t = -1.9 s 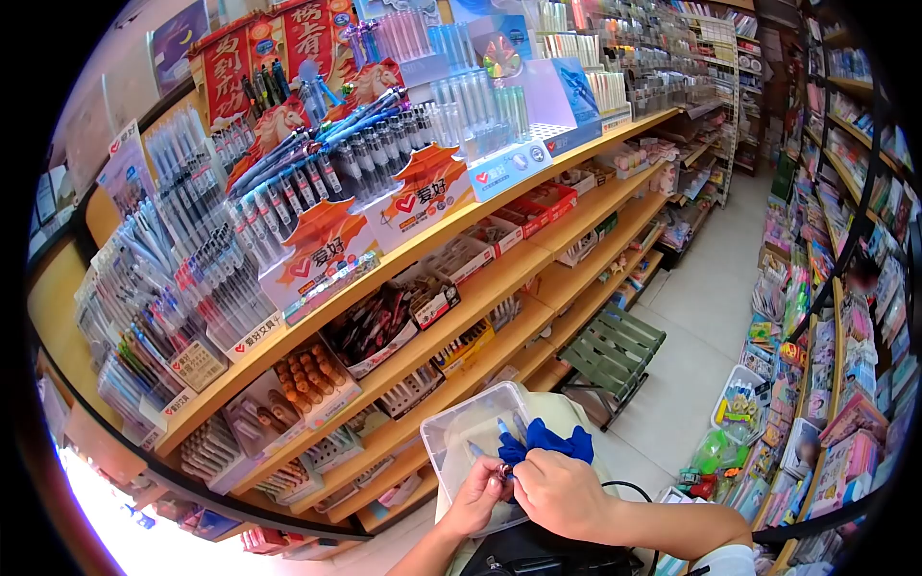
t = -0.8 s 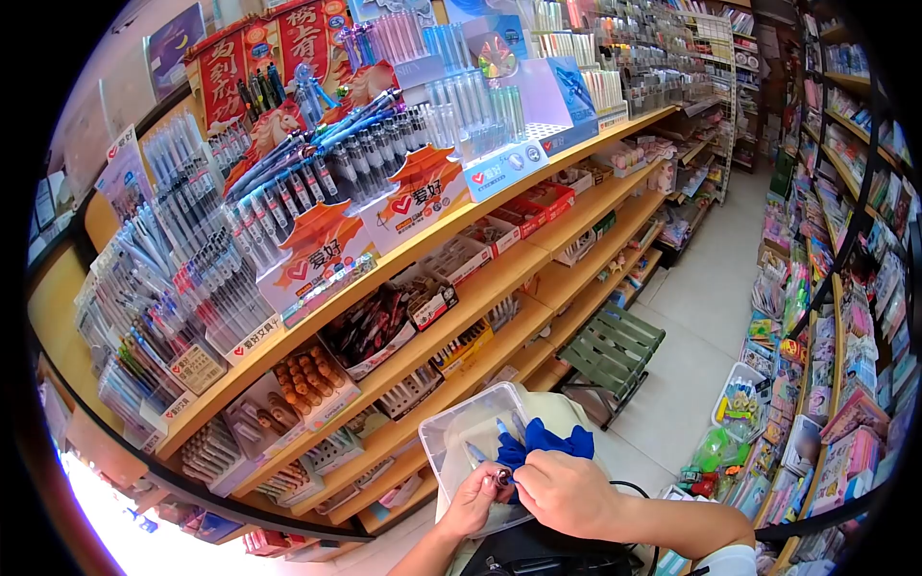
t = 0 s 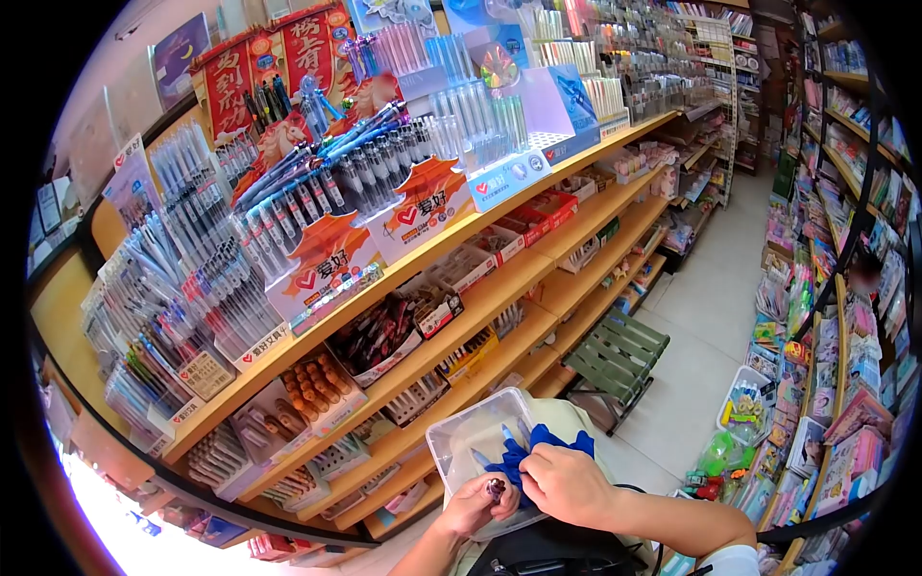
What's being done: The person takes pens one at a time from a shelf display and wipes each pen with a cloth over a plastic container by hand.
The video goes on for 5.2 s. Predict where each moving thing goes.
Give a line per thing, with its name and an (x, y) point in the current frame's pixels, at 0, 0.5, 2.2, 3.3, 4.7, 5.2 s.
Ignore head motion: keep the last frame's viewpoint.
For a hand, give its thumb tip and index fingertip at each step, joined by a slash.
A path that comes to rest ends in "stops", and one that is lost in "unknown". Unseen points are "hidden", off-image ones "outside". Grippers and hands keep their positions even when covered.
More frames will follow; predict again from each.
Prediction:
light blue pen with dark purple top: (481, 461) (481, 461) (481, 461) hidden (508, 423) (504, 430)
dark blue cloth: (542, 451) (549, 451) hidden (513, 459) (533, 451) (519, 440)

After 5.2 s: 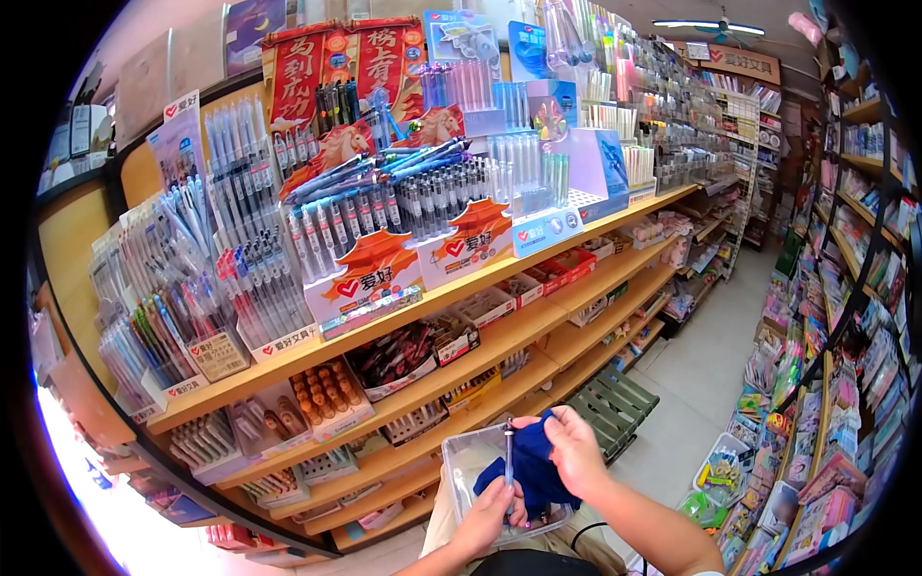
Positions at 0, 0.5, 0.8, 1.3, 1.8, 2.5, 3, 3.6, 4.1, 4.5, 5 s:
light blue pen with dark purple top: (509, 461) (520, 467) (519, 472) (454, 447) (488, 458) (507, 470) (499, 458) (452, 439) (479, 458) (485, 458) (501, 480)
dark blue cloth: (534, 468) (508, 481) (512, 492) (513, 493) (531, 480) (508, 480) (515, 488) (527, 482) (533, 493) stops
left hand: (511, 486)/(520, 495) (512, 485)/(520, 491) (498, 443)/(508, 448) (428, 420)/(436, 427) (483, 436)/(483, 440) (495, 445)/(500, 432) (483, 436)/(493, 434) (443, 424)/(459, 426) (465, 433)/(487, 436) (477, 441)/(497, 440) (493, 469)/(513, 475)
right hand: (549, 418)/(539, 418) (523, 460)/(518, 460) (525, 455)/(519, 456) (539, 469)/(531, 466) (502, 492)/(500, 486) (520, 448)/(515, 449) (520, 474)/(517, 474) (517, 507)/(516, 502) (511, 529)/(511, 524) (529, 496)/(531, 488) (539, 455)/(541, 449)

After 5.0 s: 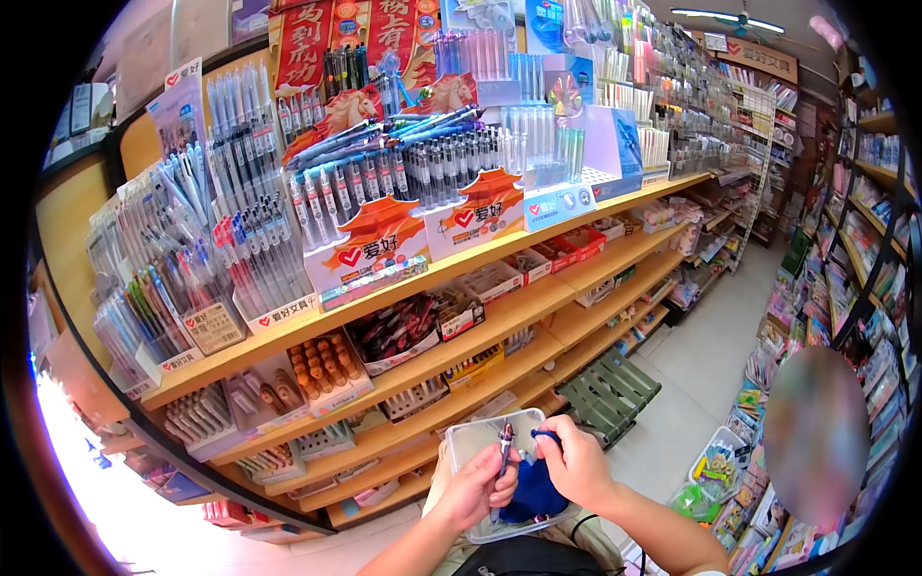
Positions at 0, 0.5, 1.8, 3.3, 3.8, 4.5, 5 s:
light blue pen with dark purple top: (503, 464) (507, 466) (519, 481) stops
left hand: (495, 452)/(515, 460) (498, 470)/(517, 476) (513, 484)/(521, 476) (517, 492)/(529, 488) stops
right hand: (544, 439)/(546, 434) (528, 468)/(530, 462) (546, 489)/(543, 482) (546, 489)/(546, 486) (552, 491)/(550, 487) (547, 488)/(544, 482) (537, 493)/(541, 485)

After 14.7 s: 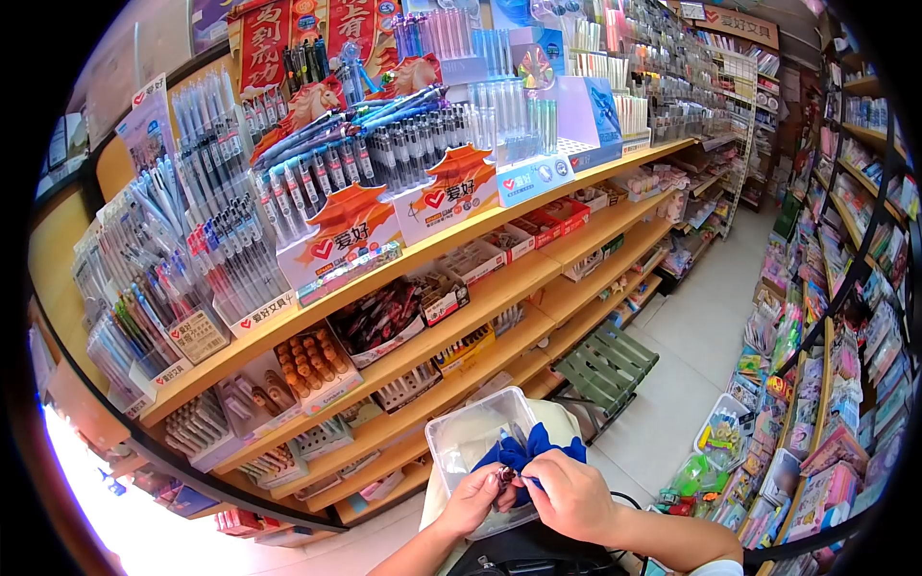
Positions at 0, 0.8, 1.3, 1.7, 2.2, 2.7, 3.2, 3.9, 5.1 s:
left hand: (493, 477)/(516, 484) (498, 482)/(514, 473) (492, 479)/(517, 474) (497, 481)/(503, 470) (497, 481)/(500, 472) (490, 481)/(503, 470) (492, 480)/(503, 470) (490, 477)/(507, 471) (487, 474)/(508, 481)

